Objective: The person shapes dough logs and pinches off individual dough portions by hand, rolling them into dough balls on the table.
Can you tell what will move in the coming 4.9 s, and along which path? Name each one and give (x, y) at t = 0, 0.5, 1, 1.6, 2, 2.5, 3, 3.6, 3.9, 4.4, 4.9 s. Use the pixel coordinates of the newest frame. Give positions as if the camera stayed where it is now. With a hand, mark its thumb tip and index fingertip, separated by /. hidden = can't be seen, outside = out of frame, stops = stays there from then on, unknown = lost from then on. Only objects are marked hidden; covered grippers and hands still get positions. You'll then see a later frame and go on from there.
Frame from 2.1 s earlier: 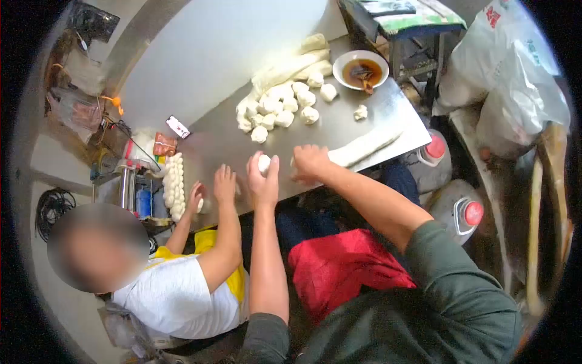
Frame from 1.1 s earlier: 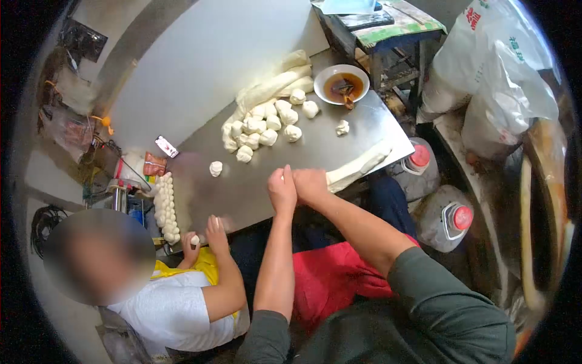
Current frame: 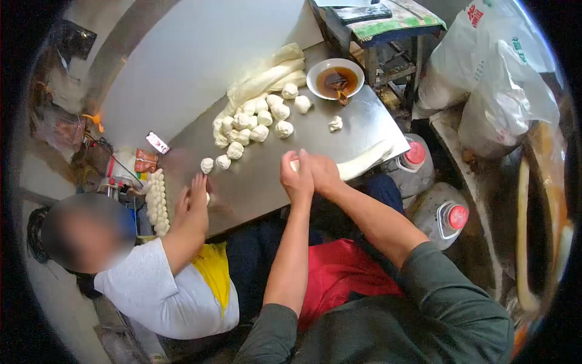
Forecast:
long white dough log: (353, 167) (349, 168) (320, 161) (336, 167) (335, 169) (344, 166) (348, 167) (340, 164) (346, 167) (356, 169) (351, 168)
small dough ball: (295, 166) (264, 167) (237, 169) stops
small dough ball: hidden hidden hidden hidden hidden hidden hidden (278, 163) (269, 148) stops
left hand: (303, 153)/(299, 157) (289, 154)/(287, 165) (248, 168)/(240, 167) (284, 153)/(280, 157) (280, 154)/(279, 164) (291, 149)/(289, 156) (304, 147)/(302, 155) (291, 155)/(283, 153) (297, 149)/(302, 162) (313, 145)/(313, 155) (309, 148)/(305, 155)
right hand: (303, 168)/(306, 165) (300, 170)/(303, 170) (278, 174)/(279, 161) (287, 167)/(288, 164) (287, 170)/(292, 172) (301, 179)/(297, 161) (305, 163)/(308, 162) (294, 166)/(300, 162) (304, 175)/(304, 167) (314, 161)/(318, 157) (310, 159)/(313, 159)

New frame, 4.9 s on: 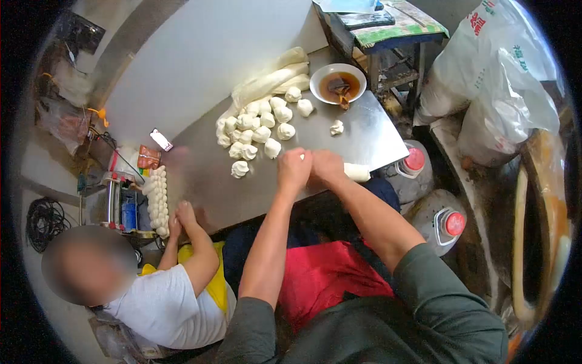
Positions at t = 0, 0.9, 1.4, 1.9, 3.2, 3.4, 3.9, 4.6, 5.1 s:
long white dough log: (350, 172) (343, 175) (340, 177) (297, 171) (301, 183) (302, 186) hidden hidden hidden
left hand: (310, 151)/(306, 157) (309, 150)/(306, 158) (299, 157)/(298, 164) (281, 170)/(261, 161) (292, 164)/(292, 173) (299, 173)/(295, 182) (297, 162)/(303, 166) (330, 155)/(324, 164) (321, 153)/(320, 163)
right hand: (311, 161)/(314, 162) (308, 169)/(310, 162) (305, 170)/(308, 171) (307, 177)/(304, 165) (300, 181)/(305, 178) (304, 174)/(306, 169) (304, 189)/(303, 173) (324, 183)/(329, 178) (318, 173)/(321, 176)

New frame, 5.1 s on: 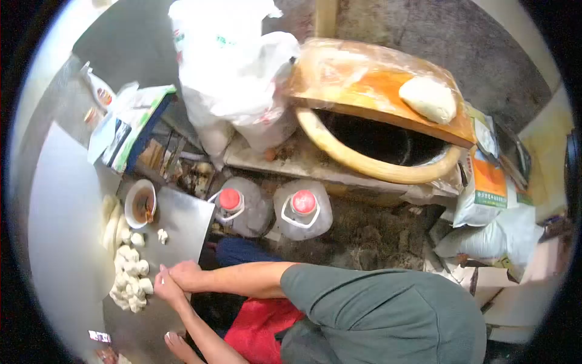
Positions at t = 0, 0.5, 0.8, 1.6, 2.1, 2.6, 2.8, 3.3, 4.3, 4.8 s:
long white dough log: (111, 230) (111, 230) (111, 230) (115, 246) (117, 245) (62, 297) hidden (63, 292) (196, 261) (189, 263)
left hand: (161, 266)/(169, 271) (175, 271)/(180, 279) (147, 275)/(138, 271) (113, 242)/(97, 237) (113, 249)/(105, 246) (50, 282)/(50, 288) unknown
right hand: (172, 279)/(178, 278) (179, 271)/(182, 265) (160, 245)/(155, 235) (151, 245)/(156, 239) (152, 243)/(155, 240) (152, 250)/(155, 240) (156, 250)/(153, 239) (136, 299)/(139, 291) (169, 231)/(163, 215) (146, 318)/(131, 306)

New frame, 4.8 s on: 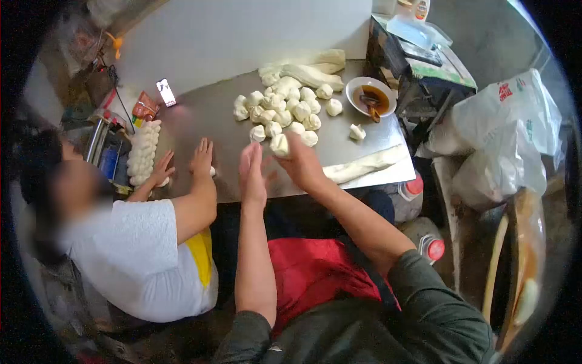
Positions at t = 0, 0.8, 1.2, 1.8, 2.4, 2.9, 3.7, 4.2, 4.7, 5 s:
long white dough log: (341, 172) (350, 168) (345, 170) (346, 171) (366, 171) (363, 174) (368, 176) (372, 177) (371, 176) (368, 169)
left hand: (262, 151)/(262, 143) (305, 148)/(297, 149) (290, 146)/(285, 153) (302, 142)/(291, 126) (320, 155)/(310, 155) (311, 150)/(307, 154) (317, 153)/(306, 151) (330, 156)/(322, 157) (320, 149)/(314, 159) (283, 137)/(270, 136)
right hand: (278, 158)/(284, 134) (291, 157)/(291, 154) (285, 163)/(289, 162) (268, 167)/(273, 155) (301, 165)/(301, 157) (303, 166)/(309, 165) (315, 181)/(313, 168) (319, 172)/(321, 171) (316, 169)/(320, 166) (296, 162)/(312, 150)

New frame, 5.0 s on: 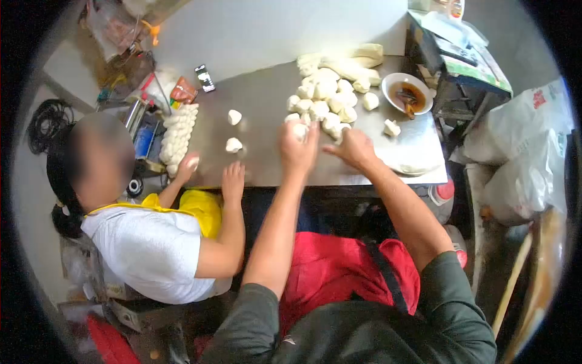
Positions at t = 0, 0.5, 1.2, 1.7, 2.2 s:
long white dough log: (397, 164) (406, 172) (401, 172) (404, 171) (412, 175)
small dough ball: (299, 132) (271, 131) stops
left hand: (315, 125)/(303, 123) (367, 150)/(361, 156) (360, 137)/(354, 144) (316, 146)/(295, 136) (381, 148)/(374, 148)
right hand: (327, 152)/(345, 141) (357, 158)/(362, 149) (356, 152)/(357, 155) (361, 166)/(366, 153) (368, 158)/(371, 153)

